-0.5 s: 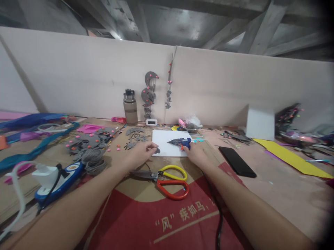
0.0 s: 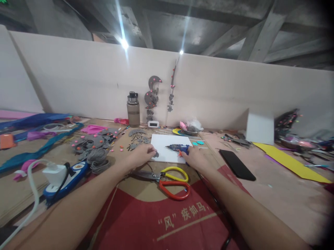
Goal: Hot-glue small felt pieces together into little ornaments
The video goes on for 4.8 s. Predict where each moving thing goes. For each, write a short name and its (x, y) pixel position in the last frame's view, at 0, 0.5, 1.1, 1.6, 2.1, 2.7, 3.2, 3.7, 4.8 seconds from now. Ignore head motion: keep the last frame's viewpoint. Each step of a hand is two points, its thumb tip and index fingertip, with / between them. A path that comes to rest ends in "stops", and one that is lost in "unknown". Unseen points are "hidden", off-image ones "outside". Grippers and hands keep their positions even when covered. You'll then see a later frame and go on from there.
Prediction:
scissors with red and yellow handles: (164, 180) (164, 180) (164, 180) (164, 180) (164, 180) (164, 180) (166, 164) (175, 154) (172, 155)
small gray felt ornament with string: (156, 154) (158, 146) (168, 151) (169, 152) (169, 151) (151, 136) (135, 124) (153, 139) (153, 141)
left hand: (156, 153)/(157, 155) (159, 146)/(158, 150) (166, 147)/(167, 153) (168, 154)/(167, 157) (168, 152)/(166, 152) (151, 136)/(149, 136) (137, 124)/(135, 124) (152, 138)/(152, 138) (154, 141)/(154, 144)
right hand: (183, 152)/(188, 152) (184, 144)/(185, 147) (171, 151)/(172, 157) (171, 152)/(172, 159) (169, 153)/(170, 160) (171, 186)/(168, 177) (171, 170)/(162, 155) (172, 157)/(169, 147) (172, 160)/(169, 149)

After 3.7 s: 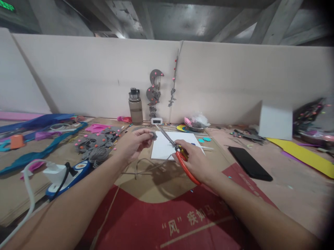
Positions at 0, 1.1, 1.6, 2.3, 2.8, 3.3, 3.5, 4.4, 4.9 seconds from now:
left hand: (153, 135)/(153, 135) (156, 139)/(155, 142) (156, 139)/(156, 142) (157, 140)/(156, 142) (157, 139)/(157, 141) (156, 137)/(155, 139) (156, 138)/(157, 138) (153, 142)/(155, 144) (154, 142)/(157, 143)

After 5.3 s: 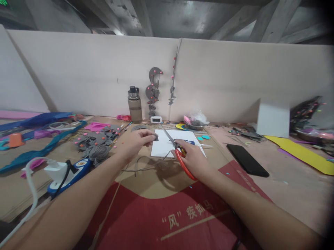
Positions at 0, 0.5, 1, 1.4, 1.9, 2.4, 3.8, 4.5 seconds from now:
small gray felt ornament with string: (156, 137) (153, 133) (152, 131) (153, 131) (155, 134) stops
left hand: (157, 137)/(156, 139) (153, 134)/(150, 132) (151, 133)/(148, 132) (152, 134)/(152, 131) (156, 137)/(155, 134) (157, 136)/(155, 136) (153, 135)/(151, 133) (156, 138)/(154, 133)
right hand: (175, 151)/(173, 143) (172, 151)/(174, 141) (170, 154)/(171, 146) (171, 155)/(171, 146) (170, 157)/(170, 146) stops

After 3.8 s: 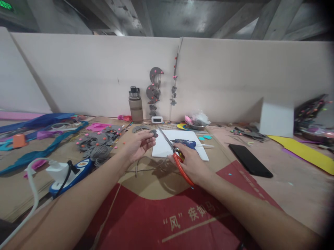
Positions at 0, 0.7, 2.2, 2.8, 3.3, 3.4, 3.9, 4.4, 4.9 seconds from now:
scissors with red and yellow handles: (176, 153) (175, 154) (175, 154) (175, 154) (177, 154) (177, 155) (178, 161) (167, 185) (167, 185)
small gray felt ornament with string: (155, 134) (156, 136) (154, 134) (153, 134) (154, 135) (154, 139) (154, 143) (156, 142) (158, 149)
left hand: (153, 135)/(152, 133) (157, 138)/(155, 134) (155, 136)/(153, 134) (154, 136)/(153, 134) (158, 138)/(154, 140) (158, 140)/(153, 142) (154, 145)/(150, 154) (155, 143)/(152, 148) (154, 148)/(153, 148)
right hand: (170, 156)/(171, 147) (171, 158)/(171, 146) (170, 158)/(170, 149) (169, 159)/(170, 150) (171, 157)/(174, 154) (172, 157)/(176, 154) (173, 166)/(178, 163) (173, 197)/(165, 179) (172, 158)/(171, 161)

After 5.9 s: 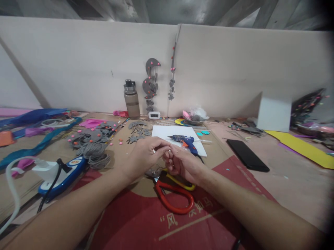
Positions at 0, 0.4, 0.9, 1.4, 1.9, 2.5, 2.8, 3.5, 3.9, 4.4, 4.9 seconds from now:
left hand: (169, 148)/(172, 149) (165, 150)/(170, 151) (165, 141)/(164, 147) (172, 146)/(168, 154) (172, 147)/(170, 154) (172, 149)/(172, 149) (170, 149)/(172, 152) (170, 144)/(171, 148) (173, 149)/(172, 150) (173, 148)/(168, 154) (171, 143)/(169, 150)
right hand: (170, 144)/(167, 152) (170, 147)/(167, 153) (170, 147)/(167, 147) (171, 147)/(171, 147) (171, 150)/(174, 153) (171, 144)/(172, 148) (170, 146)/(168, 149) (171, 144)/(165, 150) (171, 145)/(170, 142) (169, 146)/(167, 147) (171, 145)/(170, 145)

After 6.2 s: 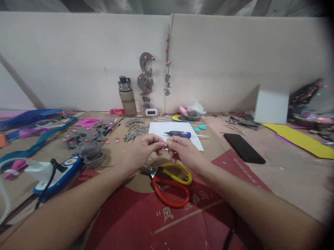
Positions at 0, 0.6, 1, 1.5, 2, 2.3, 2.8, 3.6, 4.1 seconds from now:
small gray felt ornament with string: (166, 145) (165, 144) (165, 146) (165, 144) (163, 143) (164, 142) (166, 144) (153, 140) (165, 142)
left hand: (166, 143)/(164, 147) (166, 143)/(164, 143) (166, 147)/(164, 148) (163, 140)/(165, 145) (163, 142)/(163, 145) (164, 141)/(163, 143) (168, 142)/(167, 145) (155, 142)/(156, 140) (165, 143)/(166, 143)
right hand: (166, 141)/(168, 148) (165, 143)/(165, 147) (168, 147)/(168, 151) (168, 140)/(169, 148) (165, 144)/(165, 146) (165, 145)/(165, 142) (165, 144)/(169, 147) (170, 141)/(167, 140) (164, 142)/(167, 138)

